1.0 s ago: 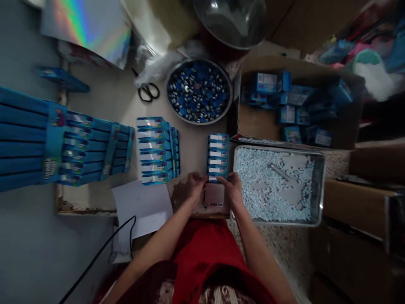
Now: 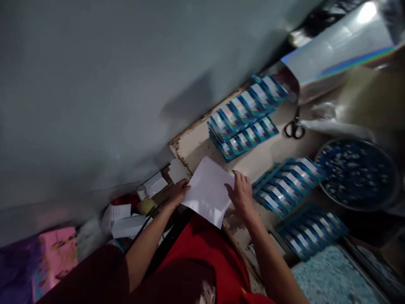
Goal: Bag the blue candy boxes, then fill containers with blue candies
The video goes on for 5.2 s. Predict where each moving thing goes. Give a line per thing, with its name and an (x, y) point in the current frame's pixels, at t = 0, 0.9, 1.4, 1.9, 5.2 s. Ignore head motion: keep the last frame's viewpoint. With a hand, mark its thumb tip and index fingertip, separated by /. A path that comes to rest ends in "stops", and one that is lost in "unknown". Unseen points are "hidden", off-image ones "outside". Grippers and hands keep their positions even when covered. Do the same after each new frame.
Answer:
white holographic sticker sheets: (208, 191) (189, 173) (186, 166) (187, 167) (367, 116)
left hand: (189, 187)/(188, 187) (165, 161)/(160, 161) (159, 170)/(159, 167) (163, 164)/(155, 158) (338, 137)/(372, 121)
right hand: (227, 184)/(228, 174) (212, 210)/(209, 206) (224, 209)/(221, 202) (213, 195)/(212, 186) (346, 202)/(335, 202)

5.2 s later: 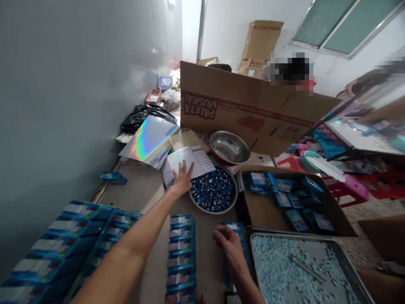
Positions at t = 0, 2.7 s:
white holographic sticker sheets: (188, 165) (140, 172)
stack of flat plastic bags: (186, 140) (216, 163)
left hand: (190, 181)/(193, 164) (179, 190)/(182, 191)
right hand: (215, 231)/(216, 231) (238, 187)/(236, 183)

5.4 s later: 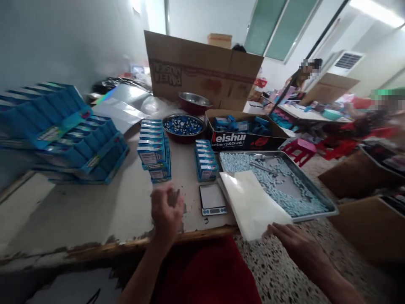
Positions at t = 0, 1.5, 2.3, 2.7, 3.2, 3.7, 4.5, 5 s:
blue candy display box: (153, 142) (178, 239) (180, 255) stops
clear plastic bag: hidden (268, 204) (176, 187) (177, 196) (171, 190) (186, 197) (186, 194) (185, 183)
left hand: (179, 196)/(170, 187) (190, 280)/(144, 244) (154, 272)/(154, 260) (176, 197)/(173, 198) (167, 204)/(162, 210) (174, 206)/(171, 211) (167, 212)/(165, 213) (171, 213)/(177, 206)
right hand: (286, 236)/(269, 226) (279, 194)/(282, 200) (176, 193)/(178, 195) (184, 200)/(185, 201) (181, 199)/(179, 198) (202, 211)/(200, 212) (205, 215)/(207, 225) (199, 213)/(201, 219)

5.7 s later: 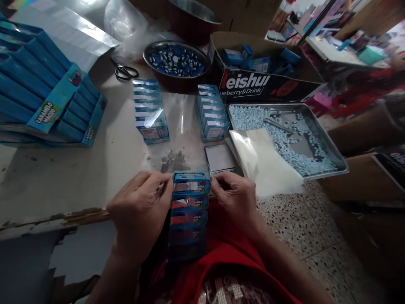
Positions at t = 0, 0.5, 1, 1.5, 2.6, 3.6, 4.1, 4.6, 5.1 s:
blue candy display box: (189, 215) (189, 215) (189, 215) (189, 215) (183, 225) (188, 226) (184, 221) (183, 219) (181, 219)
clear plastic bag: (182, 138) (187, 139) (191, 133) (185, 135) (181, 154) (185, 152) (173, 151) (170, 150) (174, 159)
left hand: (169, 181)/(169, 181) (170, 190)/(173, 184) (167, 184)/(160, 179) (169, 185)/(169, 185) (167, 206)/(165, 202) (165, 210)/(166, 208) (170, 215)/(159, 208) (171, 212)/(165, 213) (167, 211)/(164, 213)
right hand: (214, 181)/(213, 188) (216, 195)/(213, 195) (213, 186)/(210, 190) (209, 183)/(211, 185) (209, 201)/(212, 208) (209, 200)/(207, 200) (210, 203)/(209, 202) (205, 198)/(207, 191) (206, 200)/(206, 204)

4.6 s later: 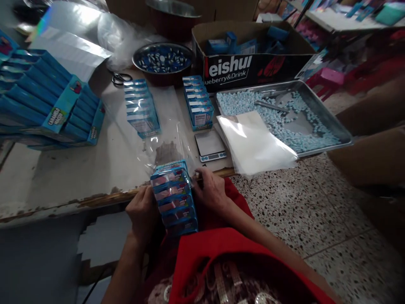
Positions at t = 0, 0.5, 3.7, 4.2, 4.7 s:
blue candy display box: (175, 198) (174, 199) outside stops
blue candy display box: (141, 107) (141, 107) (141, 107) (139, 103) (154, 186)
clear plastic bag: (158, 138) (164, 147) outside stops
right hand: (193, 178)/(196, 173) (197, 181)/(197, 185) (277, 168)/(261, 164) (275, 156)/(279, 158) (268, 148)/(266, 150)

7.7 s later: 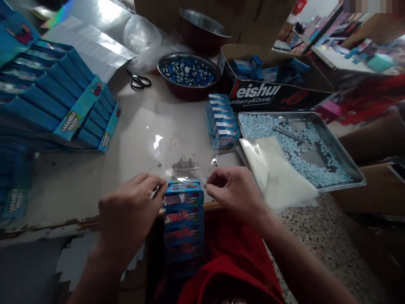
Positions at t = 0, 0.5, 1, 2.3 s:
clear plastic bag: (184, 148) (180, 138) (183, 140) (182, 149)
left hand: (164, 184)/(162, 187) (156, 196)/(159, 191) (159, 201)/(153, 195) (157, 200)/(157, 200)
right hand: (207, 186)/(207, 190) (208, 197)/(209, 207) (203, 198)/(202, 202) (201, 197)/(200, 199)

